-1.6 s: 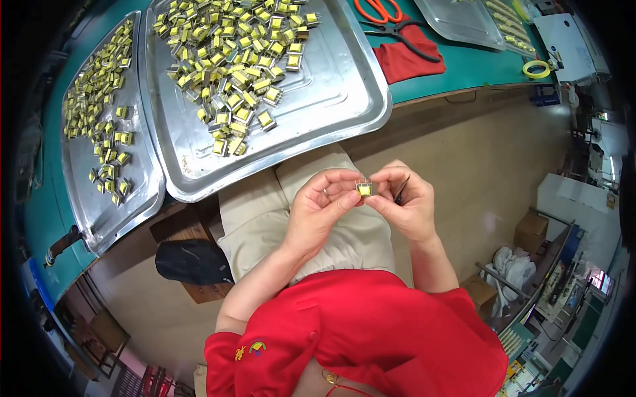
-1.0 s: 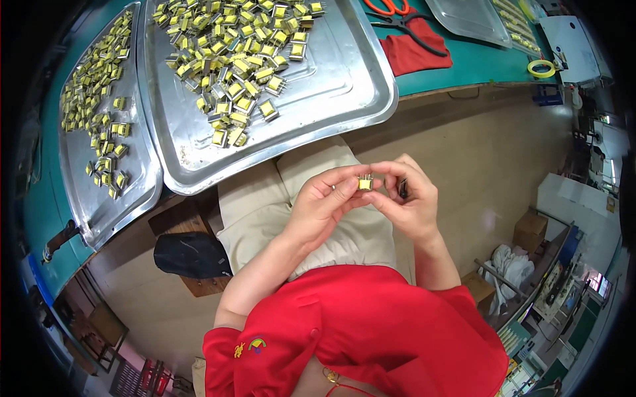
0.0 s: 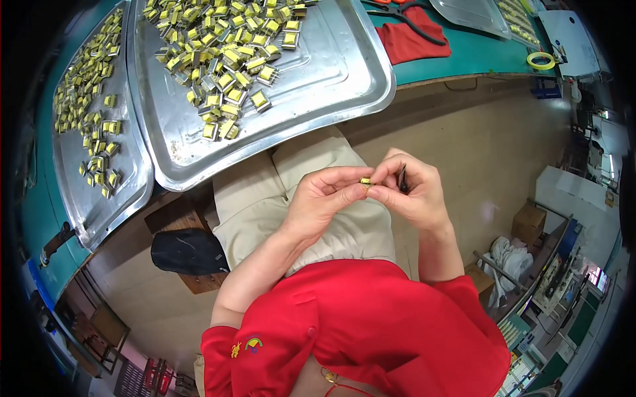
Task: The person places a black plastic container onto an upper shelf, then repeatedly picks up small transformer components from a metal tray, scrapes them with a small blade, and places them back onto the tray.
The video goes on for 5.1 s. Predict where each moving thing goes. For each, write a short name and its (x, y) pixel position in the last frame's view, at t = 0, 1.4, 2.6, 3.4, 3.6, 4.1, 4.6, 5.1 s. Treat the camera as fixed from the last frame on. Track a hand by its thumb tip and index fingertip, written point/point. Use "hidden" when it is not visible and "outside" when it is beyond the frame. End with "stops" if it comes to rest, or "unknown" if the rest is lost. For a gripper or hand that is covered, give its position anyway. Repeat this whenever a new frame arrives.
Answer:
small metal blade tool: (402, 180) (402, 165) (395, 183) (400, 180) (400, 179) (396, 126) (350, 91) (403, 181)
small yellow transformer: (366, 182) (330, 182) hidden (334, 186) (336, 185) hidden hidden hidden
small yellow transformer: (260, 100) (365, 172) (356, 170) (357, 176) (359, 175) (352, 176) hidden hidden
small yellow transformer: (267, 74) (267, 74) (267, 74) (267, 74) (267, 74) (267, 74) (297, 84) (365, 183)
left hand: (360, 188)/(369, 168) (365, 193)/(359, 158) (351, 175)/(361, 155) (360, 188)/(367, 162) (360, 189)/(368, 161) (344, 171)/(363, 157) (340, 168)/(357, 178) (356, 185)/(367, 168)
right hand: (370, 191)/(375, 181) (373, 168)/(369, 167) (363, 182)/(364, 155) (368, 181)/(374, 170) (369, 179)/(375, 171) (353, 122)/(353, 107) (315, 97)/(314, 75) (377, 193)/(369, 166)

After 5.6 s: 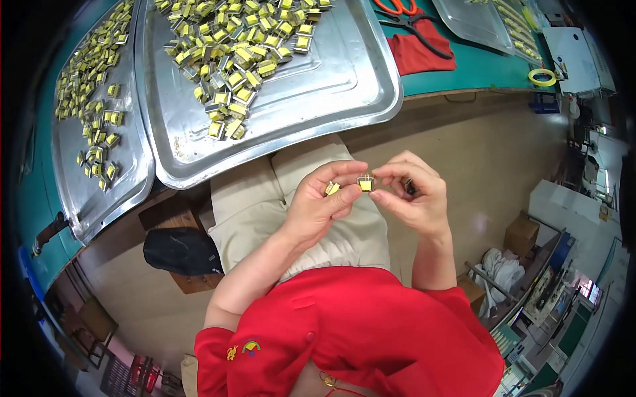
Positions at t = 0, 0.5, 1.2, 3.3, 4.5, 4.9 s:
small yellow transformer: hidden hidden hidden (371, 155) (365, 177) (367, 175)
right hand: (373, 195)/(377, 172) (369, 195)/(372, 170) (370, 191)/(373, 176) (380, 159)/(372, 139) (372, 186)/(369, 166) (368, 188)/(371, 164)

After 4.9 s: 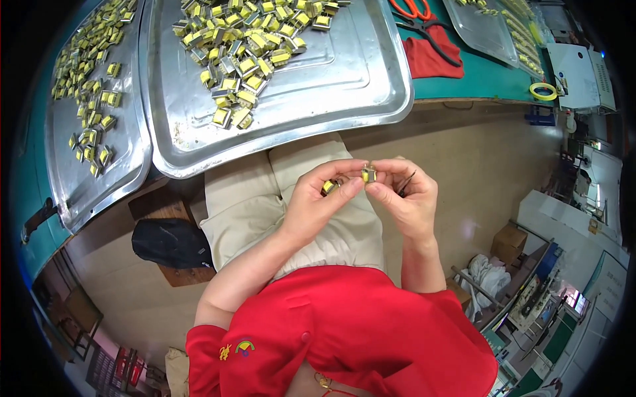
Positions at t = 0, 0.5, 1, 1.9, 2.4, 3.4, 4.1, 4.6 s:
small metal blade tool: (405, 184) (403, 188) (400, 193) hidden hidden hidden (448, 140) (441, 148)
small yellow transformer: (369, 175) (364, 178) (362, 184) (347, 177) hidden hidden hidden hidden
handful of yellow transformers: hidden hidden hidden hidden outside (343, 75) stops
left hand: (359, 183)/(363, 167) (352, 178)/(368, 167) (361, 196)/(372, 170) (338, 171)/(360, 165) (334, 165)/(351, 167) (109, 110)/(104, 92) unknown
right hand: (369, 188)/(374, 164) (369, 191)/(373, 166) (369, 193)/(374, 179) (401, 48)/(388, 31) (348, 1)/outside (430, 73)/(403, 62) (424, 114)/(418, 90) (414, 123)/(407, 105)

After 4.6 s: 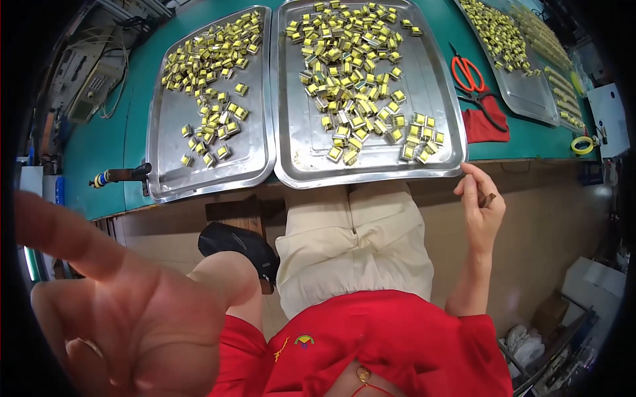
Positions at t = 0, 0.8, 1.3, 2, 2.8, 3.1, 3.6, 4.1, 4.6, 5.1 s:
small metal blade tool: (487, 200) (479, 219) (473, 231) (466, 238) (459, 229) (455, 226) (444, 229) stops
small yellow transformer: (439, 138) (439, 140) (436, 214) (432, 217) (426, 218) (428, 224) (429, 227) stops
right hand: (468, 179)/(464, 165) (449, 152)/(446, 130) (445, 221)/(452, 186) (433, 230)/(439, 211) (450, 230)/(455, 224) (447, 225)/(453, 224) (435, 228)/(449, 232) stops

